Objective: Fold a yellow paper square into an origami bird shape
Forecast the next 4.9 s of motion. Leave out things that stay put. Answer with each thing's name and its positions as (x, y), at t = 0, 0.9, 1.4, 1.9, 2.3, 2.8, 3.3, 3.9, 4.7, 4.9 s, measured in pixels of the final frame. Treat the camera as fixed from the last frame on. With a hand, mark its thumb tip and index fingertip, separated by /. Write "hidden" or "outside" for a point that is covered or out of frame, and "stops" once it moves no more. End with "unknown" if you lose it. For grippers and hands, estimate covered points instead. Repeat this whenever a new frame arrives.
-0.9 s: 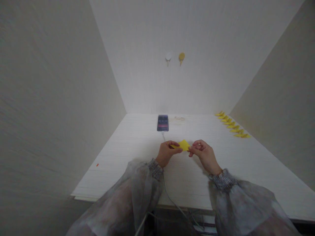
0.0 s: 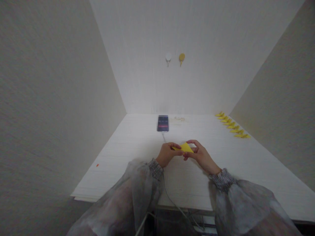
left hand: (184, 154)/(180, 149) (180, 154)/(177, 149) (182, 152)/(179, 143) (180, 145)/(175, 138) (184, 151)/(180, 143) (186, 153)/(180, 143) (188, 157)/(183, 144) (187, 157)/(183, 145) (188, 155)/(183, 147) (188, 155)/(183, 147)
right hand: (185, 153)/(187, 143) (195, 148)/(192, 141) (188, 154)/(187, 142) (185, 153)/(185, 140) (190, 158)/(185, 153) (190, 154)/(187, 154) (189, 149)/(189, 152) (190, 148)/(190, 149) stops

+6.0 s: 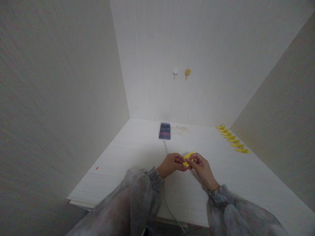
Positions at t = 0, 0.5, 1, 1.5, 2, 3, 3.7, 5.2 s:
left hand: (188, 169)/(184, 162) (188, 172)/(184, 162) (187, 166)/(183, 160) (188, 170)/(184, 162) (187, 165)/(183, 160) (184, 161)/(179, 154) (186, 162)/(176, 153) (187, 165)/(178, 155)
right hand: (187, 159)/(190, 160) (188, 158)/(192, 160) (189, 157)/(193, 161) (190, 156)/(194, 160) (191, 155)/(194, 159) (194, 155)/(196, 159) (191, 156)/(192, 153) (188, 159)/(192, 151)

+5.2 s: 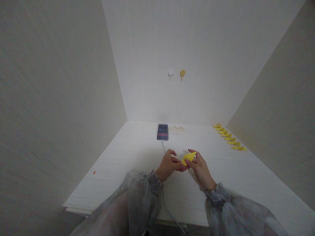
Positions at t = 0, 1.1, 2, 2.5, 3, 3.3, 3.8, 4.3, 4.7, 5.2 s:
yellow origami paper: (189, 158) (182, 161) (180, 165) (179, 161) (177, 157) (176, 160) (176, 162) (179, 163) stops
left hand: (185, 165)/(176, 155) (181, 156)/(180, 155) (178, 162)/(181, 163) (178, 161)/(180, 156) (176, 158)/(177, 154) (176, 159)/(178, 157) (178, 160)/(180, 159) stops
right hand: (186, 159)/(189, 151) (184, 160)/(186, 155) (185, 168)/(184, 166) (182, 163)/(182, 161) (181, 164)/(177, 160) (181, 165)/(176, 165) (180, 167)/(177, 169) (182, 166)/(178, 166) (182, 164)/(180, 165) (181, 163)/(181, 164)

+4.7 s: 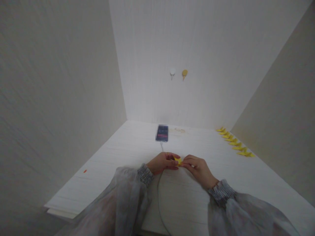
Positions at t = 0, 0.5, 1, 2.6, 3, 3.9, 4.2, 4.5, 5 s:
left hand: (178, 164)/(180, 158) (178, 162)/(180, 157) (178, 159)/(181, 157) (178, 163)/(180, 158) (179, 164)/(182, 160) (179, 154)/(184, 160) (181, 160)/(184, 160) (181, 162)/(182, 157) (179, 159)/(182, 154)
right hand: (183, 164)/(180, 166) (182, 163)/(181, 165) (184, 161)/(183, 166) (179, 162)/(174, 157) (180, 161)/(176, 153) (184, 160)/(176, 156) (182, 160)/(176, 156) (184, 160)/(177, 155) (179, 159)/(176, 156)

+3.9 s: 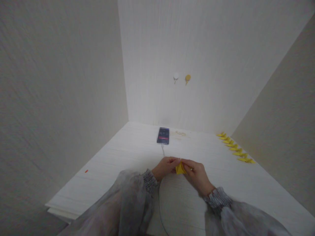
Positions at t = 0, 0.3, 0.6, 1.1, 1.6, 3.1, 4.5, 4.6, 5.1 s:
left hand: (181, 159)/(186, 165) (183, 165)/(185, 164) (183, 166)/(183, 161) (181, 163)/(184, 159) (182, 164)/(184, 165) (182, 164)/(185, 166) (182, 165)/(187, 162) (182, 165)/(186, 163) (180, 163)/(182, 163)

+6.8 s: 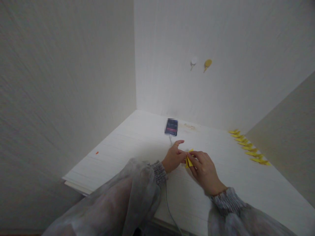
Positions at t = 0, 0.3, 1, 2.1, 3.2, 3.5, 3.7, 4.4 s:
left hand: (188, 154)/(184, 142) (190, 154)/(185, 143) (190, 154)/(188, 149) (190, 150)/(191, 152) (193, 159)/(195, 156) (193, 159)/(196, 158) (194, 160)/(195, 159) (193, 162)/(196, 155)
right hand: (191, 162)/(186, 155) (190, 163)/(185, 156) (196, 156)/(192, 153) (198, 155)/(192, 153) (198, 160)/(192, 155) (196, 160)/(190, 155) (193, 159)/(190, 156) (193, 159)/(191, 154)

